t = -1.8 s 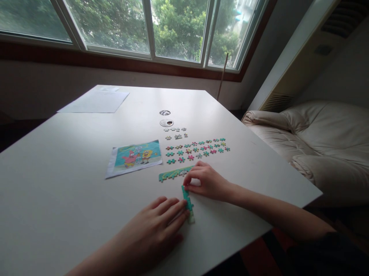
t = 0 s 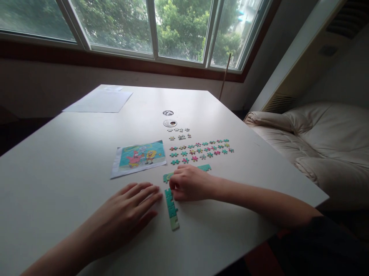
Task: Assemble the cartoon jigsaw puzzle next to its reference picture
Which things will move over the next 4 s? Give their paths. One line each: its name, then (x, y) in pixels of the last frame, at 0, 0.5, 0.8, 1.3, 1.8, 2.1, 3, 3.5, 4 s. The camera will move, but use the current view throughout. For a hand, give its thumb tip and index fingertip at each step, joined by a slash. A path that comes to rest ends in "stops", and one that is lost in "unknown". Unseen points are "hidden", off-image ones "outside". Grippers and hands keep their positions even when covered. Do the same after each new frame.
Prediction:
short teal and green puzzle strip: (172, 212) (172, 212) (170, 209) (169, 204) stops
left hand: (153, 208)/(163, 196) (154, 206)/(163, 195) (153, 205)/(162, 193) (154, 199)/(164, 187) (153, 198)/(166, 186) (154, 198)/(166, 186) (152, 201)/(164, 187) stops
right hand: (173, 191)/(175, 192) (174, 190)/(174, 190) (172, 187)/(174, 187) (171, 184)/(174, 183) (172, 184)/(174, 183) (172, 185)/(175, 184) (223, 173)/(224, 173) (226, 185)/(227, 181) (225, 184)/(225, 181)

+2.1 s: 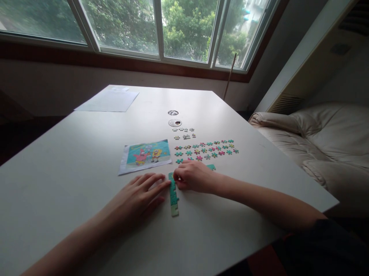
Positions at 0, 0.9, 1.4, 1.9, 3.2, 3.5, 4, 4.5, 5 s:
teal two-piece puzzle segment: hidden (214, 188) (214, 188) (214, 188) (214, 188) (214, 188) (213, 188) (212, 188) (202, 187)
teal and pale green two-piece puzzle segment: hidden (230, 182) (227, 181) (226, 181) (224, 185) (223, 185) (222, 187) (222, 188) (218, 192)
right hand: (177, 182)/(179, 182) (228, 173)/(228, 173) (230, 184)/(231, 181) (229, 184)/(229, 181) (228, 189)/(228, 184) (226, 187)/(226, 184) (221, 186)/(223, 184) (221, 186)/(223, 185) (212, 188)/(215, 188)

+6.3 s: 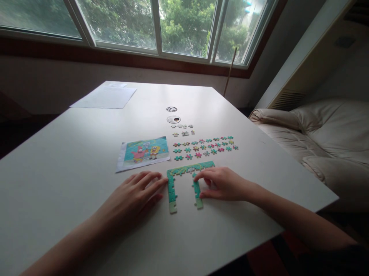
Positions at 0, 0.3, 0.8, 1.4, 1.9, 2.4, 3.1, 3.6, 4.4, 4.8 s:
teal two-piece puzzle segment: (197, 186) (197, 185) (196, 185) (192, 183) (187, 189) (187, 189) (184, 187) (185, 187) (190, 187) (208, 187)
teal and pale green two-piece puzzle segment: (199, 201) (199, 201) (198, 201) (193, 201) (185, 209) (187, 209) (191, 206) (191, 206) (195, 207) (211, 207)
left hand: (159, 193)/(168, 181) (158, 193)/(168, 181) (158, 193)/(168, 182) (162, 204)/(172, 197) (162, 208)/(173, 201) (161, 208)/(171, 200) (160, 209)/(171, 202) (161, 211)/(171, 204) (162, 210)/(171, 204) (186, 240)/(196, 227)
right hand: (201, 195)/(197, 184) (203, 188)/(197, 182) (202, 191)/(197, 182) (201, 195)/(196, 180) (195, 204)/(187, 191) (195, 204)/(189, 192) (197, 205)/(193, 200) (198, 207)/(195, 204) (198, 205)/(193, 198) (214, 182)/(212, 181)

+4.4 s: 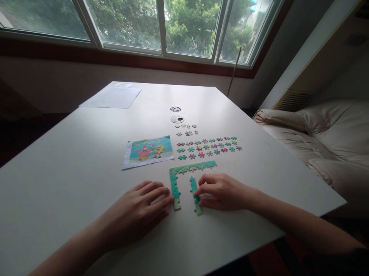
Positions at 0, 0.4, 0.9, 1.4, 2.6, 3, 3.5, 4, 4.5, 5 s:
teal two-piece puzzle segment: (194, 186) (211, 186) (216, 183) (218, 182) (220, 176) stops
teal and pale green two-piece puzzle segment: (198, 205) (214, 206) (223, 201) (226, 200) (226, 190) stops
left hand: (166, 207)/(175, 202) (189, 237)/(200, 225) (225, 240)/(228, 216) (232, 238)/(232, 216) (227, 223)/(228, 206) (227, 222)/(228, 205) (227, 222)/(227, 204) (184, 189)/(190, 178) (174, 201)/(176, 171) (171, 204)/(174, 171)
right hand: (201, 204)/(197, 197) (218, 182)/(215, 181) (218, 180)/(215, 175) (221, 188)/(218, 178) (217, 167)/(219, 163) (217, 165)/(216, 164) (216, 164)/(214, 163) (222, 170)/(216, 161) (222, 188)/(211, 168) (225, 196)/(212, 165)

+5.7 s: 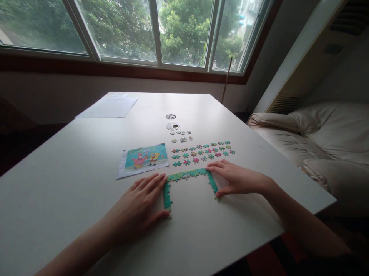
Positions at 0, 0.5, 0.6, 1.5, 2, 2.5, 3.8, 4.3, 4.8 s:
pale green edge puzzle piece: (184, 133) (184, 133) (184, 133) (184, 133) (183, 133) (184, 133) (213, 200) stops
left hand: (166, 211)/(168, 179) (165, 213)/(167, 179) (165, 214)/(167, 179) (165, 212)/(166, 178) (164, 215)/(165, 178) (164, 215)/(166, 178) (214, 246)/(217, 209) (213, 235)/(217, 203) (207, 228)/(211, 195)
right hand: (217, 199)/(205, 170) (219, 201)/(206, 171) (219, 201)/(206, 171) (203, 154)/(201, 152) (183, 137)/(184, 132) (183, 136)/(183, 132) (222, 201)/(220, 192) (220, 200)/(219, 192) (219, 195)/(216, 187)

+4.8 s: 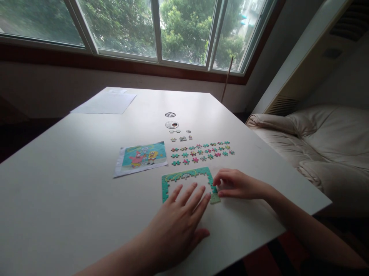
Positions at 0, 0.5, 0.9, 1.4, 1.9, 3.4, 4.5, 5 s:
pale green puzzle piece: (178, 131) (178, 131) (178, 131) (178, 131) (178, 131) (178, 131) (186, 197) (219, 170)
left hand: (206, 229)/(210, 196) (159, 208)/(162, 175) (163, 214)/(164, 175) stops
right hand: (219, 196)/(216, 187) (216, 203)/(206, 169) (217, 203)/(206, 169) (217, 202)/(207, 169) (218, 202)/(206, 169) (177, 134)/(177, 131) (189, 200)/(185, 196) (220, 172)/(219, 171)

